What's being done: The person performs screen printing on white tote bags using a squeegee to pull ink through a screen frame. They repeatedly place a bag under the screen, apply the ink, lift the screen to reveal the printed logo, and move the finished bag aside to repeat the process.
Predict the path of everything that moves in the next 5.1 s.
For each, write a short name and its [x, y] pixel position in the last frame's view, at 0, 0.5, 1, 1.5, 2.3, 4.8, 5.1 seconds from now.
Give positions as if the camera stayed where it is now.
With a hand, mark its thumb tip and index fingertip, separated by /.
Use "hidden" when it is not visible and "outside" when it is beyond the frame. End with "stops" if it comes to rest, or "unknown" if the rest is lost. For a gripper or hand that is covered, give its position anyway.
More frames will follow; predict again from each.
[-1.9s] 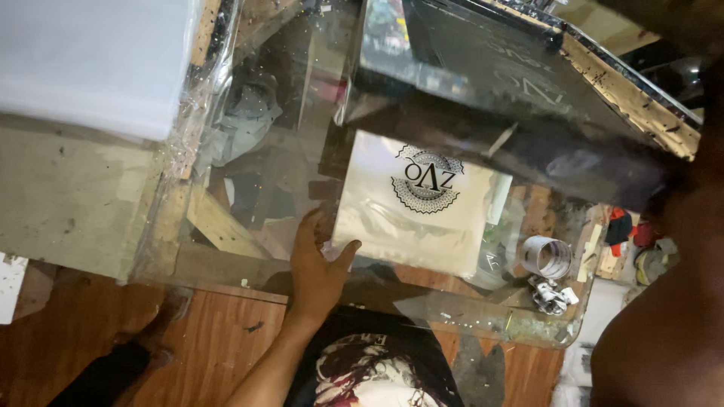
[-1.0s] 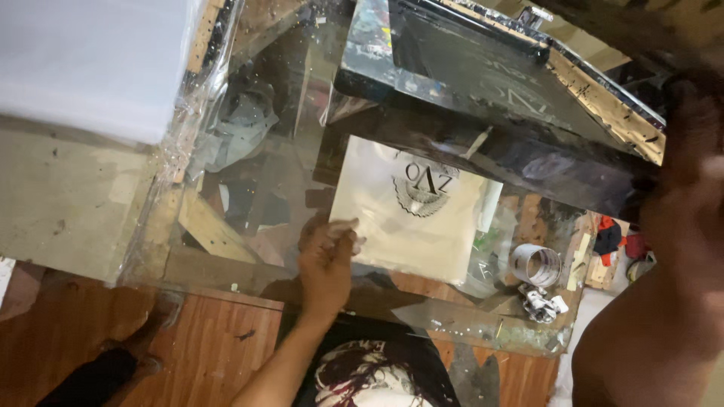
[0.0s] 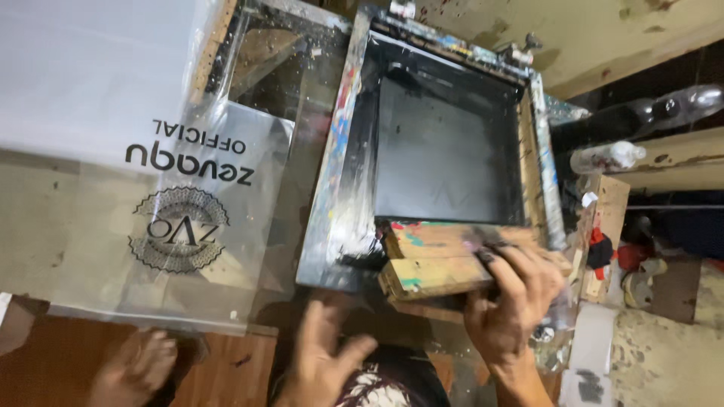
paint-spattered screen printing frame: [436, 158] [419, 178] [420, 171] [423, 172] [423, 172] [469, 143] [459, 151]
wooden squeegee: [464, 260] [456, 81] [440, 148] [438, 256] [435, 167] [604, 98] [526, 226]
clear plastic logo bag: hidden hidden hidden hidden hidden [205, 194] [157, 208]
left hand: [354, 336]/[329, 316] [349, 318]/[322, 325] [349, 316]/[328, 319] [345, 299]/[335, 292] [347, 296]/[347, 297] [58, 265]/[38, 267] [63, 306]/outside
right hand: [500, 278]/[496, 257] [460, 105]/[458, 75] [439, 156]/[433, 147] [440, 273]/[433, 243] [428, 191]/[430, 153] [639, 168]/[648, 159] [564, 251]/[590, 237]

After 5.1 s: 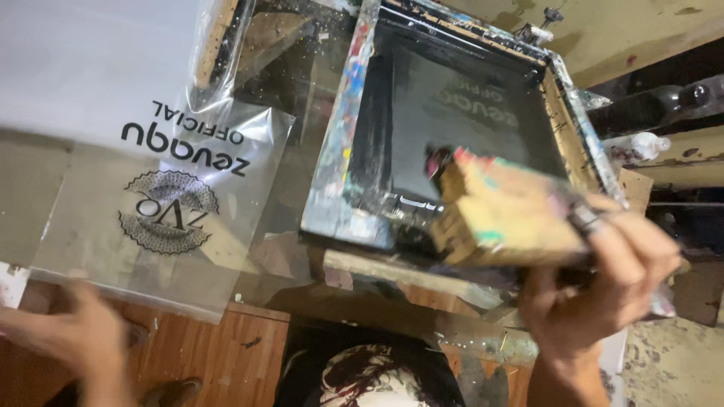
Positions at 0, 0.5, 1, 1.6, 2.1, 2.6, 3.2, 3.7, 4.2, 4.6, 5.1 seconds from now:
paint-spattered screen printing frame: [458, 136] [432, 160] [431, 165] [433, 166] [428, 160] [426, 165] [495, 112] [494, 115] [492, 117] [460, 140] [429, 160]
wooden squeegee: [526, 215] [472, 163] [460, 111] [432, 235] [446, 139] [454, 105] [669, 55] [660, 56] [652, 57] [543, 222] [475, 138]
clear plastic logo bag: [402, 277] [402, 277] [402, 277] [402, 277] [402, 277] [402, 277] [402, 277] [417, 210] [266, 207] [201, 215] [45, 331]
left hand: [74, 285]/outside [361, 311]/[340, 311] [360, 307]/[337, 313] [355, 294]/[348, 285] [357, 287]/[339, 308] [363, 302]/[324, 316] [355, 268]/[334, 234] [345, 255]/[346, 252] [141, 243]/[122, 240] [188, 289]/[138, 283] [357, 302]/[339, 304]
right hand: [566, 242]/[593, 228] [476, 178]/[479, 155] [455, 131]/[452, 96] [425, 257]/[422, 219] [433, 157]/[442, 123] [449, 119]/[452, 87] [681, 147]/[696, 119] unknown

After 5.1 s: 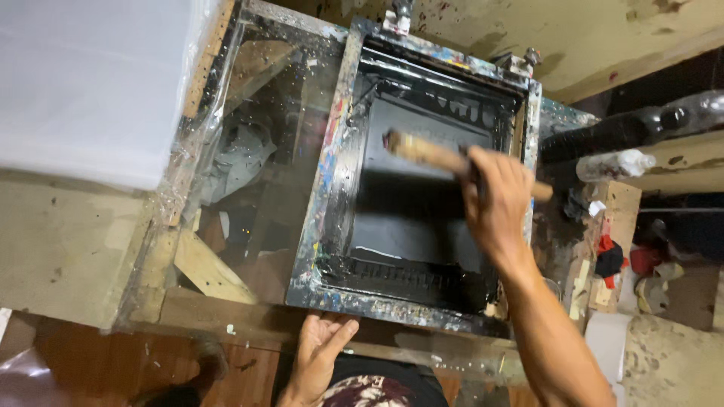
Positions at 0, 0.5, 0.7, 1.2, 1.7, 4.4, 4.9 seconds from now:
wooden squeegee: [466, 166] [445, 151] [424, 257] [430, 222] [447, 105] hidden [462, 266]
clear plastic logo bag: hidden hidden hidden hidden hidden [70, 224] [91, 240]
left hand: [352, 330]/[333, 332] [352, 324]/[336, 331] [347, 317]/[339, 322] [351, 314]/[354, 323] [352, 316]/[320, 345] outside [353, 331]/[338, 334]
right hand: [471, 186]/[472, 159] [441, 171]/[435, 137] [423, 267]/[418, 238] [421, 236]/[421, 204] [435, 127]/[436, 84] unknown

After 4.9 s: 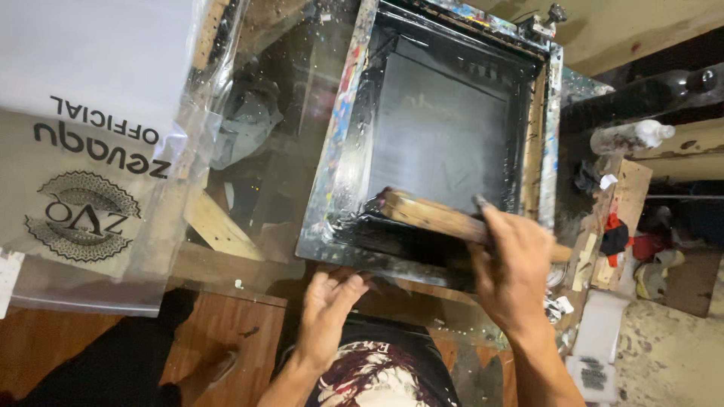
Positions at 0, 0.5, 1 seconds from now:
wooden squeegee: [469, 226] [433, 223] [447, 121]
left hand: [358, 291]/[343, 294] [347, 275]/[338, 284] [348, 277]/[351, 283]
right hand: [474, 251]/[484, 213] [424, 240]/[423, 208] [440, 142]/[444, 105]

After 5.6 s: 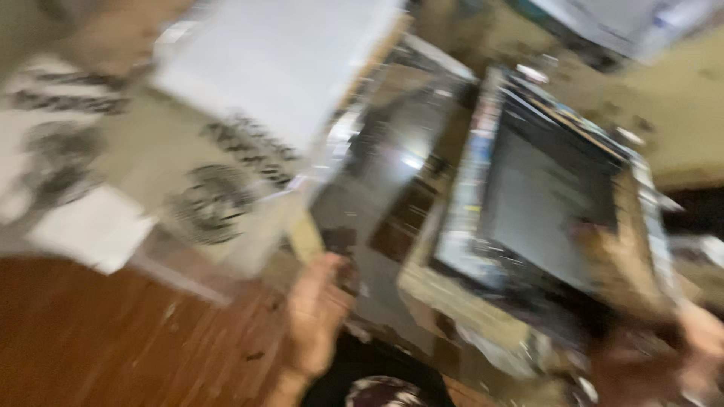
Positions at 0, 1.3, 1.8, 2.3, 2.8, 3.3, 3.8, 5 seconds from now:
paint-spattered screen printing frame: [549, 209] [557, 241] [554, 238] [555, 239] [567, 232] [662, 225] [645, 209] hidden
wooden squeegee: [628, 277] [558, 299] [549, 291] [590, 194] [620, 213] outside hidden hidden
clear plastic logo bag: [458, 303] [458, 303] [458, 303] [458, 303] [458, 303] [458, 303] [458, 303] [452, 254]
left hand: [344, 301]/[337, 266] [451, 337]/[431, 338] [449, 325]/[437, 333] [456, 321]/[457, 335] [471, 335]/[450, 341] [533, 331]/[516, 287] [477, 274]/[448, 249] [399, 247]/[421, 254]
right hand: [650, 307]/[676, 317] [550, 306]/[552, 286] [533, 299]/[540, 277] [571, 216]/[590, 179] [612, 235]/[621, 211] outside outside unknown

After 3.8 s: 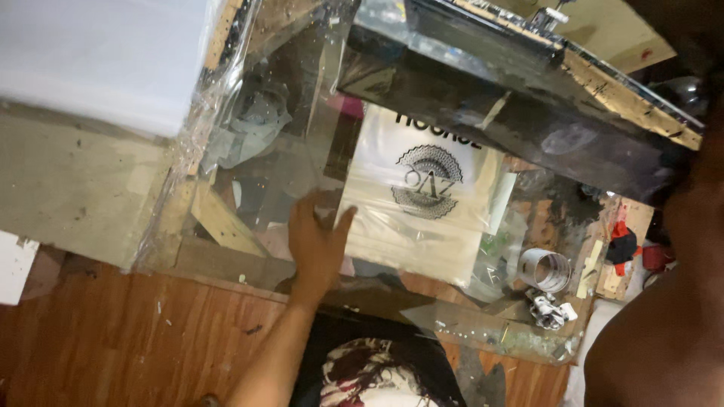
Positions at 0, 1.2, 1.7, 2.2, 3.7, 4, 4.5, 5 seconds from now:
paint-spattered screen printing frame: [515, 90] hidden hidden [485, 120] [444, 149] [440, 144] [463, 124] [524, 95]
wooden squeegee: hidden hidden hidden [573, 176] [463, 94] [471, 61] [520, 225] hidden
clear plastic logo bag: [419, 192] [359, 189] [142, 137] [67, 141] [115, 152] [115, 152] [115, 152] hidden
left hand: [354, 214]/[324, 197] [251, 214]/[273, 216] outside outside [361, 271]/[351, 290] [362, 272]/[335, 295] [409, 298]/[398, 261] [353, 246]/[333, 219]

